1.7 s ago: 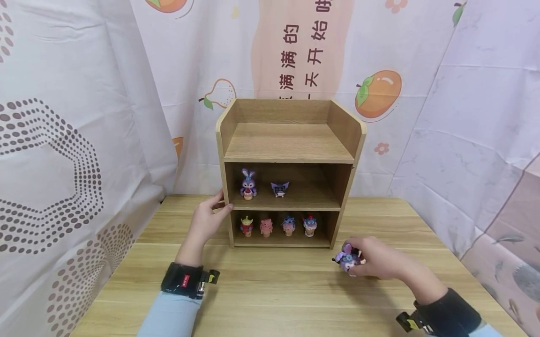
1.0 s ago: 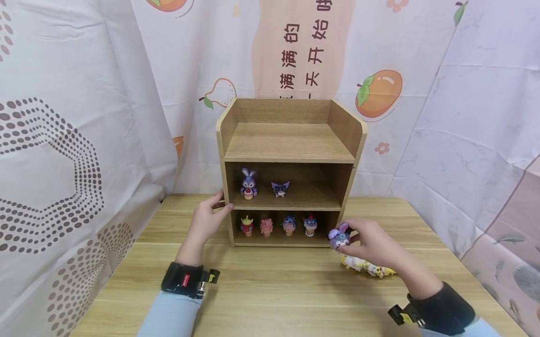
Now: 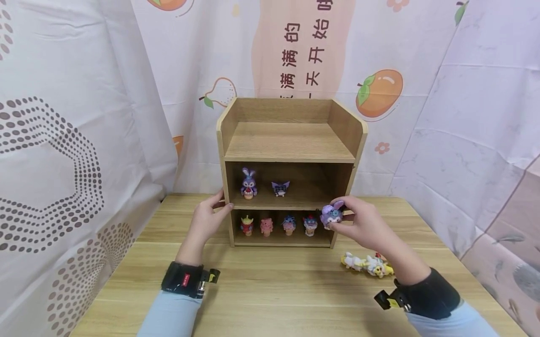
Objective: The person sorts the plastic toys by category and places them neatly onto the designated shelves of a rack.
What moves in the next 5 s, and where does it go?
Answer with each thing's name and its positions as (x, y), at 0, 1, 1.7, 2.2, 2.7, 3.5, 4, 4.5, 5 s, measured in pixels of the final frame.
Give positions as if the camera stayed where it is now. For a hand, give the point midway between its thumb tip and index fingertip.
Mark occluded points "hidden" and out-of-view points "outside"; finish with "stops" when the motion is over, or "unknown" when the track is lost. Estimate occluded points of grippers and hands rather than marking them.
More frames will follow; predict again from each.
purple rabbit figurine with a large round head: (332, 217) (319, 197) (312, 189) stops
right hand: (337, 218) (325, 199) (318, 189) (318, 182) (317, 179) (317, 178) (319, 182) (325, 192) (332, 209)

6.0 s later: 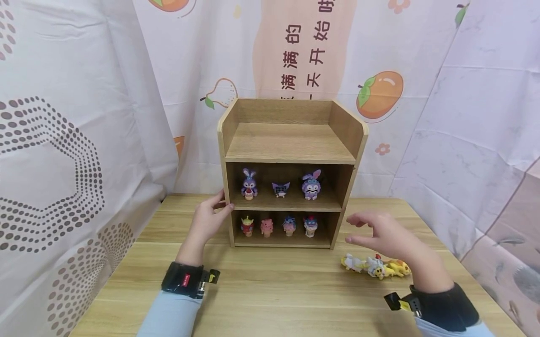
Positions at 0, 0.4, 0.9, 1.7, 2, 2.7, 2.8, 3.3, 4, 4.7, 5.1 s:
right hand: (353, 232) (356, 247) (361, 261) (360, 271) (359, 271) (361, 270) (361, 269) (357, 265) stops

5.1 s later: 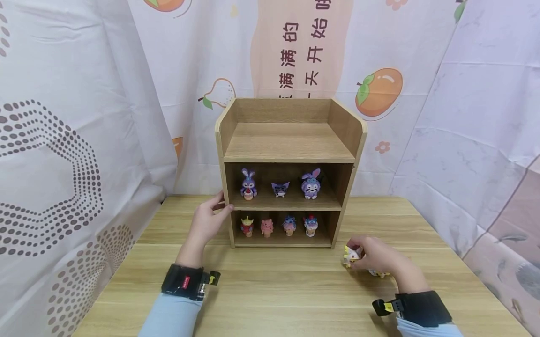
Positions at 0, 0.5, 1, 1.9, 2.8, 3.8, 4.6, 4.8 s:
Pikachu figurine in a white hood with large yellow ears: (351, 256) (350, 251) (350, 245) (344, 234) (328, 228) (310, 196) (300, 178) (296, 173)
right hand: (354, 262) (353, 257) (352, 249) (348, 240) (332, 231) (313, 203) (302, 181) (298, 176)

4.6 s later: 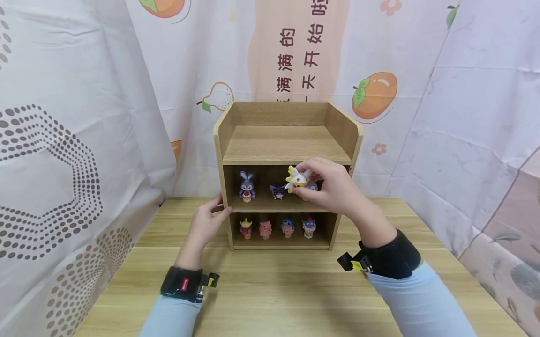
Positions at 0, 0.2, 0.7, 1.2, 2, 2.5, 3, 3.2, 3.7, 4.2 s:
Pikachu figurine in a white hood with large yellow ears: (297, 180) (293, 175) (285, 157) (272, 146) (256, 139) (247, 139) (243, 138) stops
right hand: (299, 183) (295, 177) (287, 159) (273, 149) (256, 140) (248, 139) (247, 139) stops

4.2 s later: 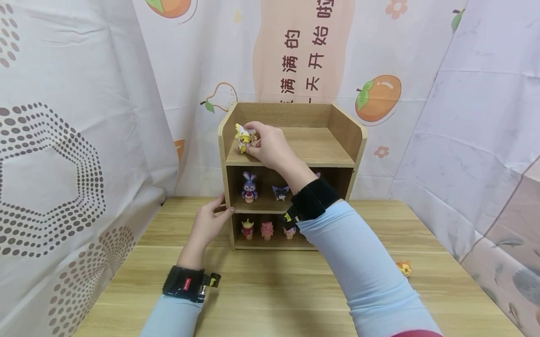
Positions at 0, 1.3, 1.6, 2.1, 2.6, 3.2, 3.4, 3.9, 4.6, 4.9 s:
right hand: (249, 137) (262, 134) (272, 138) (285, 153) (305, 176) (330, 197) (338, 200) (355, 209) (361, 229) (364, 244)

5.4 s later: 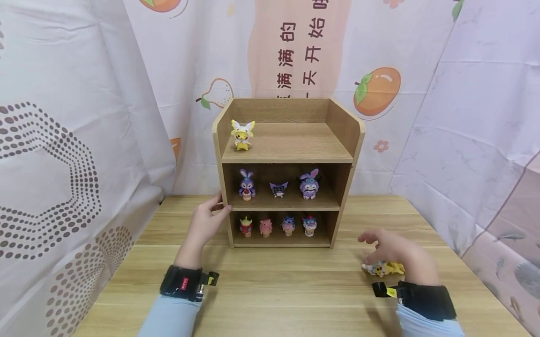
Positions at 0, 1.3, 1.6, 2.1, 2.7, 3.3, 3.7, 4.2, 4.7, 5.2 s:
Pikachu figurine in a white costume: (374, 269) (371, 264) (370, 264) (369, 263) (369, 261) (368, 251) (368, 242) (365, 231) (363, 225) (359, 222)
right hand: (368, 254) (377, 269) (377, 270) (378, 271) (377, 268) (375, 258) (374, 249) (368, 239) (366, 231) (363, 226)

